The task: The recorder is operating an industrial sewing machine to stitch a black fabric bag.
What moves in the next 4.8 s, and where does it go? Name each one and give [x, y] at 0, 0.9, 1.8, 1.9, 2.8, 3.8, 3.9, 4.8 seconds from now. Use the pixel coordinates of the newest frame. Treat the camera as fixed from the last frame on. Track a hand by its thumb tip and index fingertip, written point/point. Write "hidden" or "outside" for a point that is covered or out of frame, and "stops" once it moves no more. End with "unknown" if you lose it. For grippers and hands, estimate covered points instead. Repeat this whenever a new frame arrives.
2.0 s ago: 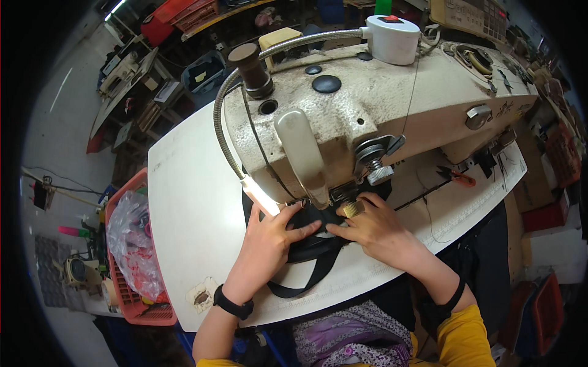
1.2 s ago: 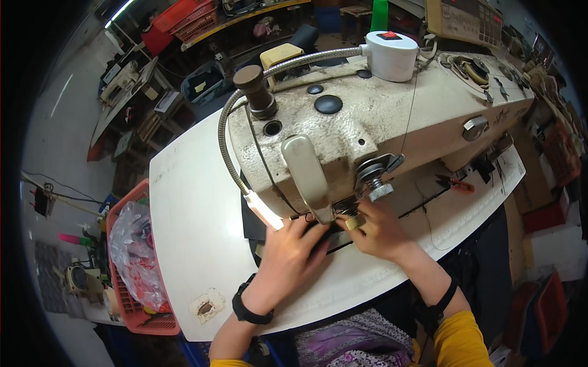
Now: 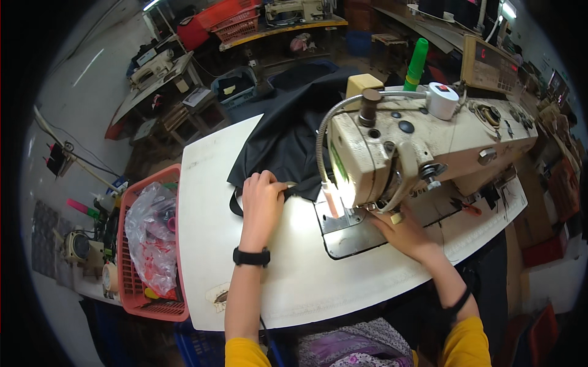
black fabric bag: [485, 280] [485, 280] [502, 302] [511, 299] [331, 315] [316, 281] [318, 278] [331, 274]
left hand: [280, 193]/[280, 193] [298, 220]/[302, 198] [395, 306]/[408, 291] [428, 323]/[437, 298] outside [315, 250]/[330, 234] [311, 240]/[329, 224] [311, 197]/[309, 176]
right hand: [375, 222]/[370, 209] [486, 301]/[489, 298] [505, 303]/[505, 303] [511, 308]/[512, 308] outside [365, 248]/[346, 238] [363, 238]/[349, 227] [386, 203]/[377, 193]

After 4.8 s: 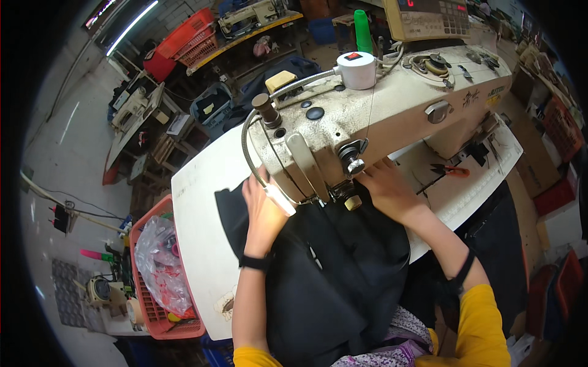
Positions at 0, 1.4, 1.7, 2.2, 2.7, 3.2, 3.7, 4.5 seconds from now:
black fabric bag: [329, 266] [339, 257] [353, 242] [354, 260] [353, 264] stops
left hand: [291, 195]/[285, 175] [264, 232]/[264, 201] [359, 276]/[358, 271] [338, 270]/[326, 261] [342, 261]/[334, 228] [344, 277]/[334, 243] [344, 252]/[333, 224] [352, 259]/[334, 223]
right hand: [364, 185]/[353, 177] [358, 271]/[345, 236] [377, 286]/[364, 249] [379, 296]/[373, 258] [374, 263]/[365, 241] [355, 259]/[345, 231] [367, 272]/[358, 245] [361, 261]/[357, 225]

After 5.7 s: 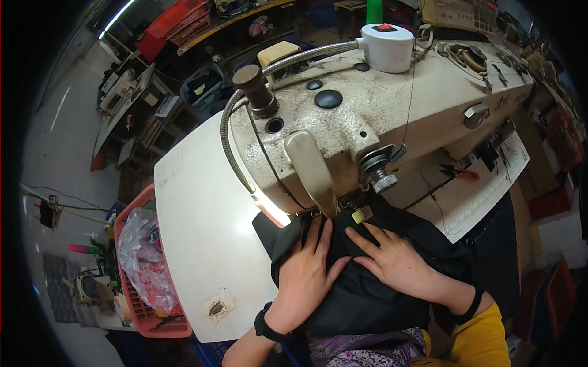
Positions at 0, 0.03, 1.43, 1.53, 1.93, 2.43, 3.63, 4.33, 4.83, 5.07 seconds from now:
black fabric bag: [351, 273] [351, 273] [358, 258] [356, 258] [349, 245] [352, 249] [342, 236] [339, 230] [336, 238] [335, 233]
left hand: [347, 260]/[328, 219] [347, 259]/[328, 219] [363, 298]/[339, 248] [356, 297]/[334, 248] [337, 274]/[311, 219] [336, 309]/[331, 300] [363, 295]/[354, 267] [342, 272]/[320, 221] [332, 321]/[339, 310] [347, 313]/[356, 274]
right hand: [356, 263]/[349, 229] [356, 262]/[349, 228] [384, 305]/[375, 287] [383, 302]/[375, 286] [377, 267]/[364, 253] [399, 299]/[374, 293] [397, 295]/[375, 289] [383, 265]/[366, 258] [393, 286]/[378, 277] [391, 290]/[375, 279]

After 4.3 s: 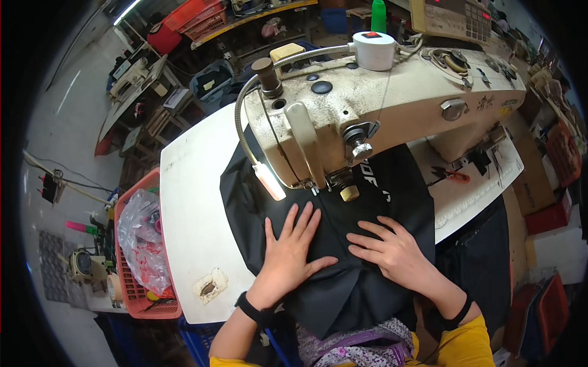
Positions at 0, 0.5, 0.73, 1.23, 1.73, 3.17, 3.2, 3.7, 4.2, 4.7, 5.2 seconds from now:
black fabric bag: [333, 220] [329, 226] [328, 222] [330, 220] [330, 212] [324, 214] [322, 215] [327, 210] [310, 207] [302, 214] [257, 186]
left hand: [332, 262]/[315, 211] [320, 309]/[327, 299] [335, 301]/[346, 262] [339, 281]/[335, 248] [331, 261]/[320, 222] [311, 275]/[332, 252] [313, 273]/[332, 251] [330, 249]/[314, 208] [317, 221]/[303, 187] [292, 202]/[289, 187] [316, 229]/[323, 210]
right hand: [373, 257]/[356, 248] [382, 278]/[367, 268] [379, 282]/[364, 269] [374, 285]/[363, 274] [371, 264]/[360, 254] [371, 269]/[355, 259] [371, 269]/[355, 259] [367, 261]/[349, 250] [354, 226]/[335, 219] [346, 210]/[340, 199] [351, 207]/[343, 199]

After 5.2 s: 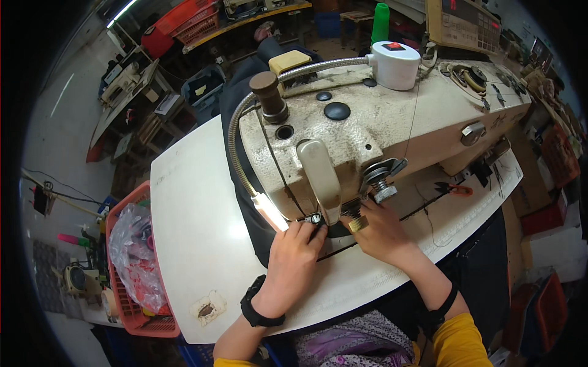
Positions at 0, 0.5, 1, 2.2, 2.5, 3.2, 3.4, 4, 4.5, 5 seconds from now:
black fabric bag: [253, 206] [241, 112] [247, 116] hidden hidden hidden hidden hidden hidden hidden
black fabric bag: [480, 271] [480, 271] [480, 271] [494, 307] [494, 282] [486, 249] [489, 254] [483, 283] [439, 293] [330, 345]
left hand: [315, 249]/[323, 229] [252, 190]/[259, 178] [290, 216]/[277, 188] [432, 294]/[436, 282] [449, 318]/[447, 281] [446, 255]/[451, 252] [454, 276]/[455, 264] [411, 244]/[415, 229] [351, 330]/[352, 308] [195, 313]/[188, 296]
right hand: [351, 225]/[342, 217] [349, 220]/[346, 210] [489, 266]/[498, 262] [543, 306]/[543, 309] [543, 283]/[543, 287] [463, 315]/[504, 285] [487, 293]/[488, 300] [538, 302]/[537, 294] [460, 298]/[492, 260] [342, 348]/[327, 355]

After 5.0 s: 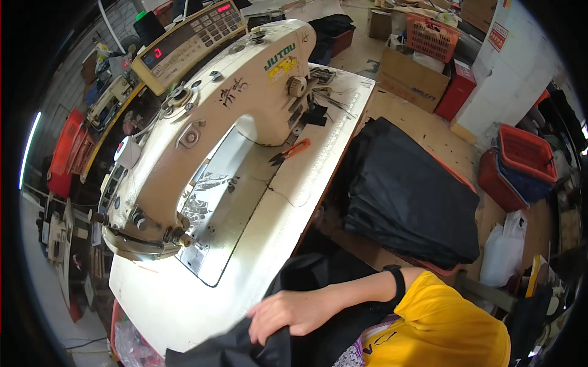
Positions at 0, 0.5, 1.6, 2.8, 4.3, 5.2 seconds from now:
black fabric bag: [285, 335] [255, 313] [268, 288] [260, 295] [279, 272] [287, 275]
left hand: outside/[186, 360] [161, 312]/[149, 295] [197, 252]/[189, 247] [189, 278]/[176, 267] [220, 309]/[213, 290] [223, 275]/[197, 257]
right hand: [280, 332]/[267, 342] [249, 268]/[225, 262] [221, 229]/[209, 225] [216, 231]/[212, 227] [276, 252]/[246, 244] [260, 280]/[229, 263]

